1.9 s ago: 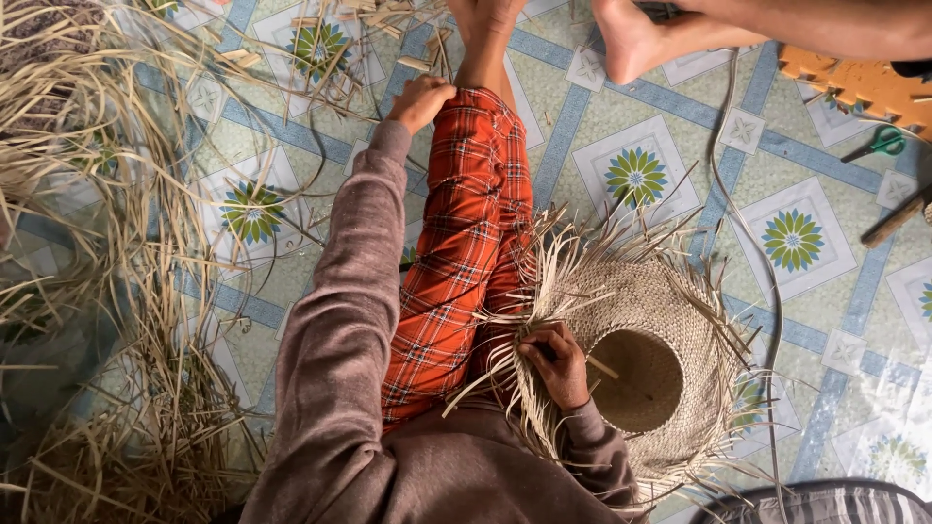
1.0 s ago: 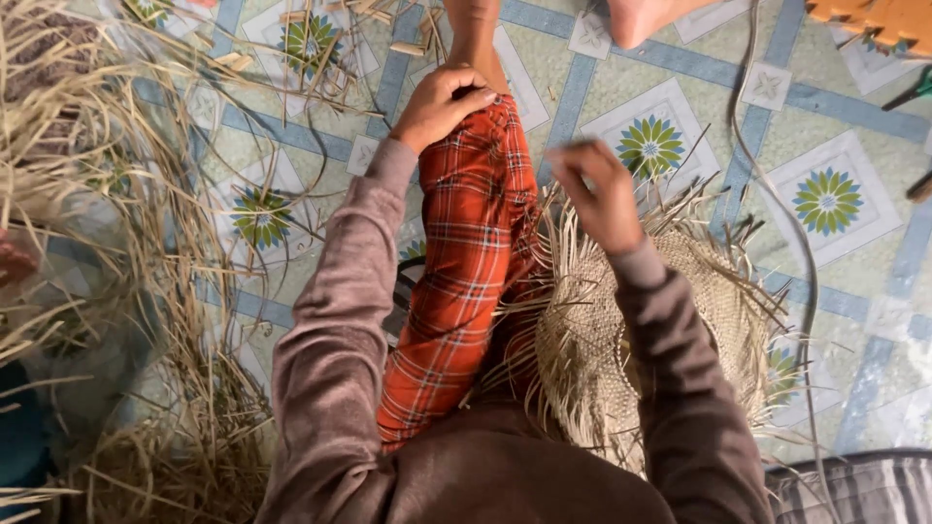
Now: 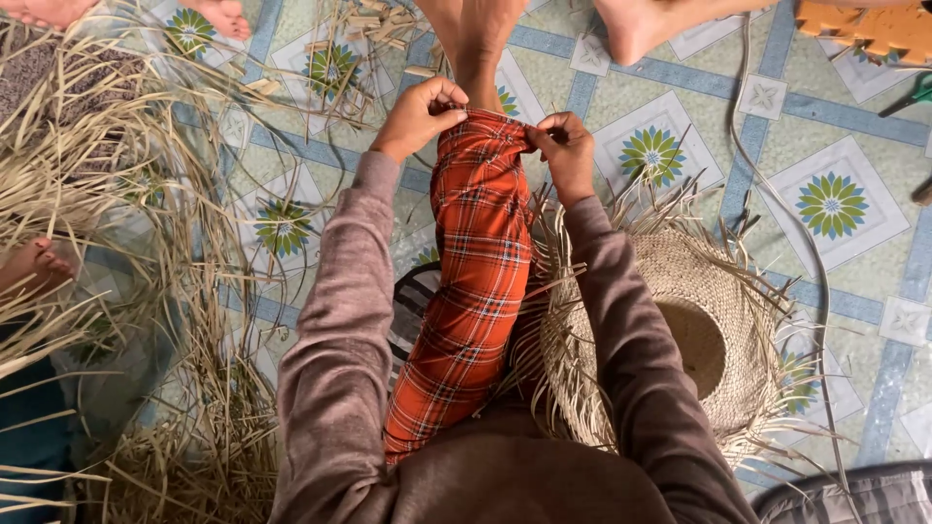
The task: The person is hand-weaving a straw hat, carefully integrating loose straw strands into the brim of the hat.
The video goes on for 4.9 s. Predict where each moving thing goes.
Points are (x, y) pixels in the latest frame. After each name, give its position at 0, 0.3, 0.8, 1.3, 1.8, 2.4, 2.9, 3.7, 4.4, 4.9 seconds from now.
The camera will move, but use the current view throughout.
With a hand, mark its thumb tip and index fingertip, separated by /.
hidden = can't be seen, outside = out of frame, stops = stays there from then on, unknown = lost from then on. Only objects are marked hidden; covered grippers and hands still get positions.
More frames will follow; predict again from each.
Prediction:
woven straw hat: (667, 342) (667, 342) (667, 342) (667, 342) (667, 342) (667, 342) (651, 357) (650, 348) stops
left hand: (462, 117)/(464, 104) (460, 109)/(464, 112) (470, 94)/(453, 120) (430, 106)/(425, 108) (449, 134)/(430, 117) (448, 211)/(438, 177) (476, 308)/(474, 291) (537, 336)/(532, 342) (545, 330)/(536, 321) (535, 344)/(538, 337)
right hand: (532, 132)/(542, 129) (530, 139)/(540, 134) (531, 121)/(528, 134) (586, 126)/(584, 119) (573, 226)/(571, 221) (572, 324)/(571, 313) (579, 344)/(585, 346) (569, 336)/(547, 341) (532, 368)/(531, 363) (543, 333)/(541, 326)

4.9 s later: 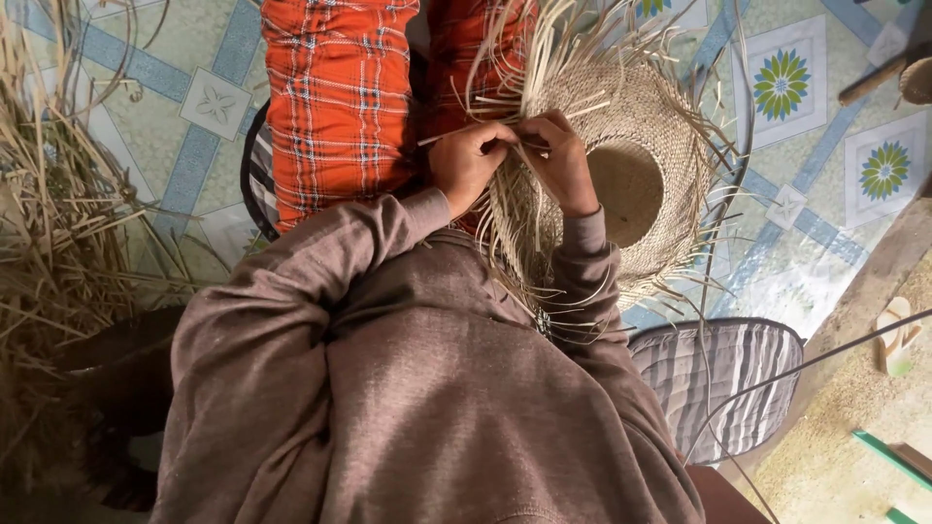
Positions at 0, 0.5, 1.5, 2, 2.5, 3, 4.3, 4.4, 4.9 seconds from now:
left hand: (506, 150)/(515, 139) (508, 126)/(498, 141) (479, 144)/(477, 149) (492, 140)/(488, 140) (485, 147)/(489, 146) (499, 143)/(499, 140) (505, 143)/(505, 137) (505, 141)/(506, 138) (508, 133)/(497, 132)
right hand: (517, 141)/(517, 130) (515, 152)/(519, 133) (499, 151)/(508, 156) (500, 149)/(507, 154) (523, 111)/(524, 115) (498, 130)/(501, 124) (507, 123)/(521, 120) (509, 129)/(524, 131) (512, 147)/(518, 134)

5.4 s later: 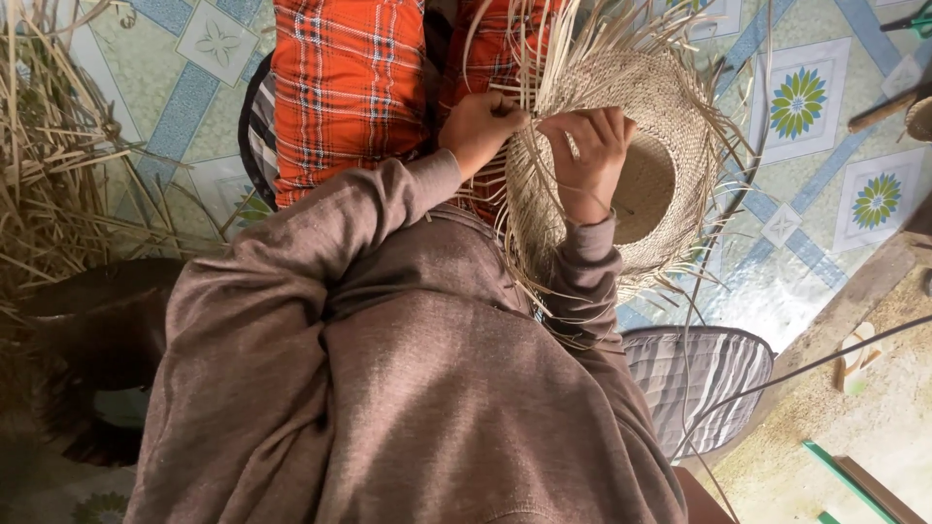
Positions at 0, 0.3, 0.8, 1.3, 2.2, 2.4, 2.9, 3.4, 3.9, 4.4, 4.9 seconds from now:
woven straw hat: (622, 173) (618, 175) (617, 173) (620, 177) (623, 176) (623, 178) (621, 178) (636, 191) (634, 190) (625, 186) (636, 187)
left hand: (525, 121)/(521, 126) (524, 120)/(497, 122) (502, 126)/(517, 125) (511, 125)/(518, 127) (515, 132)/(523, 130) (516, 132)/(521, 131) (517, 131)/(518, 128) (520, 136)/(519, 128) (524, 136)/(514, 138) (522, 124)/(520, 122) (545, 126)/(538, 122)
right hand: (538, 117)/(545, 123) (525, 141)/(533, 126) (527, 134)/(531, 132) (535, 128)/(538, 124) (533, 133)/(534, 126) (538, 132)/(535, 124) (616, 109)/(615, 110) (539, 130)/(543, 118) (533, 128)/(544, 121) (533, 139)/(534, 137) (552, 107)/(562, 100)

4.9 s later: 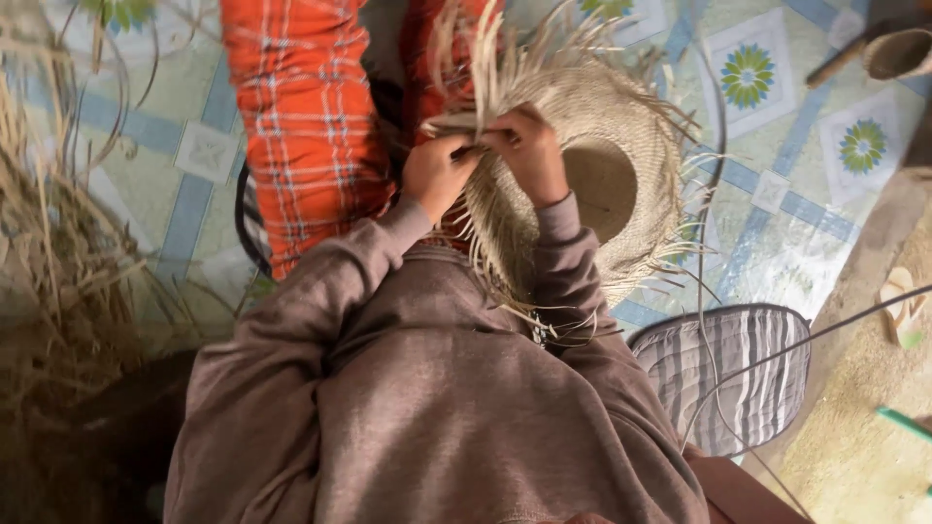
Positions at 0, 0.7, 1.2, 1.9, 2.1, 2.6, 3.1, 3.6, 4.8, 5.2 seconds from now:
woven straw hat: (582, 182) (590, 186) (589, 185) (591, 180) (601, 182) (585, 177) (588, 176) (581, 174) (570, 174) (570, 167)
left hand: (481, 152)/(476, 149) (484, 141)/(471, 131) (461, 142)/(454, 122) (460, 127)/(448, 118) (461, 128)/(443, 122) (465, 127)/(451, 116) (471, 130)/(464, 125) (468, 131)/(458, 131) (456, 150)/(458, 136) (461, 139)/(462, 151)
right hand: (484, 133)/(492, 125) (477, 151)/(481, 140) (462, 145)/(463, 143) (415, 217)/(409, 208) (499, 124)/(491, 117) (466, 142)/(476, 144) (478, 131)/(482, 129) (476, 125)/(485, 120) (469, 135)/(469, 129) (474, 152)/(463, 157)

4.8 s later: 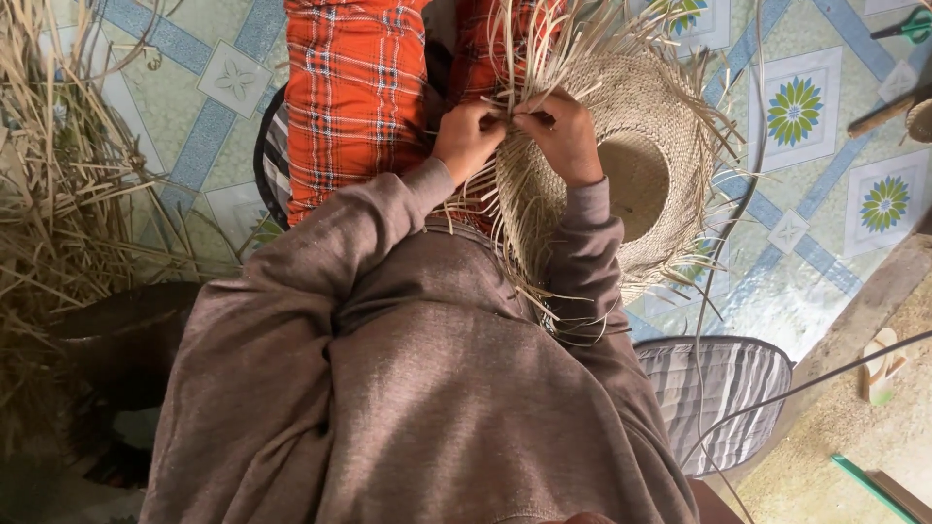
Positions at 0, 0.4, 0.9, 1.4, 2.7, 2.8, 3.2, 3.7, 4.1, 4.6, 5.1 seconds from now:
woven straw hat: (612, 178) (613, 171) (613, 173) (615, 172) (654, 154) (654, 152) (647, 150) (646, 155) (646, 159) (648, 153) (655, 154)
left hand: (500, 131)/(505, 117) (507, 120)/(505, 133) (507, 122)/(503, 135) (516, 124)/(506, 135) (560, 58)/(546, 55) (557, 67)/(542, 62) (550, 67)/(549, 57) (552, 46)/(540, 55) (541, 70)/(536, 63) (532, 67)/(540, 47) (553, 66)/(548, 56)
right hand: (518, 119)/(520, 112) (521, 137)/(510, 139) (525, 111)/(529, 117) (528, 94)/(530, 102) (577, 87)/(568, 75) (575, 72)/(575, 59) (550, 81)/(572, 59) (552, 68)/(552, 80) (551, 70)/(556, 61) (534, 77)/(566, 81) (558, 66)/(563, 65)

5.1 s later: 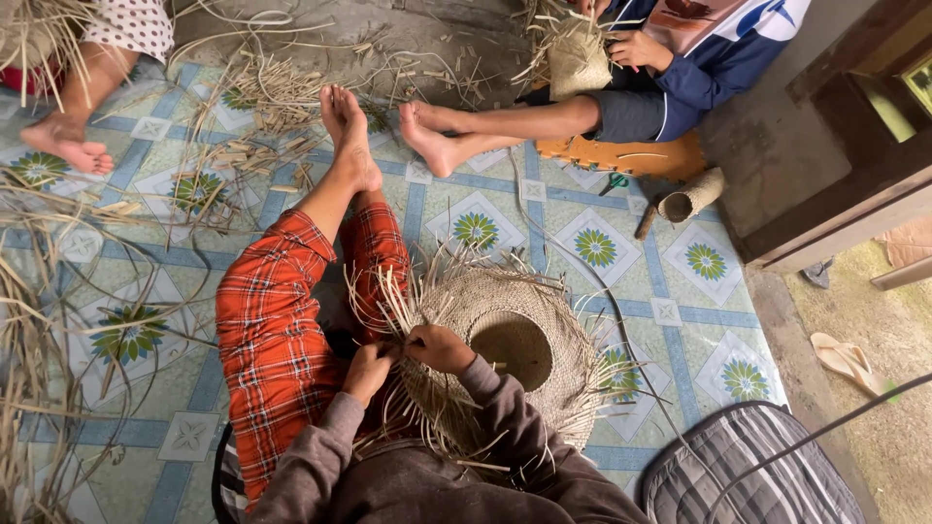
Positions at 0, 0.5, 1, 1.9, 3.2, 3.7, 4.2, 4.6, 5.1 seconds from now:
left hand: (398, 350)/(396, 347) (400, 352)/(394, 353) (398, 358)/(396, 357) (402, 360)/(400, 359) (407, 367)/(404, 372) (408, 358)/(407, 364) (406, 361)/(405, 355) (396, 360)/(395, 368) (387, 374)/(390, 375)
right hand: (404, 348)/(409, 346) (419, 332)/(419, 333) (401, 350)/(407, 349) (400, 352)/(404, 344) (414, 355)/(416, 350) (415, 351)/(408, 345) (410, 358)/(411, 348) (380, 382)/(378, 386) (397, 365)/(404, 349)

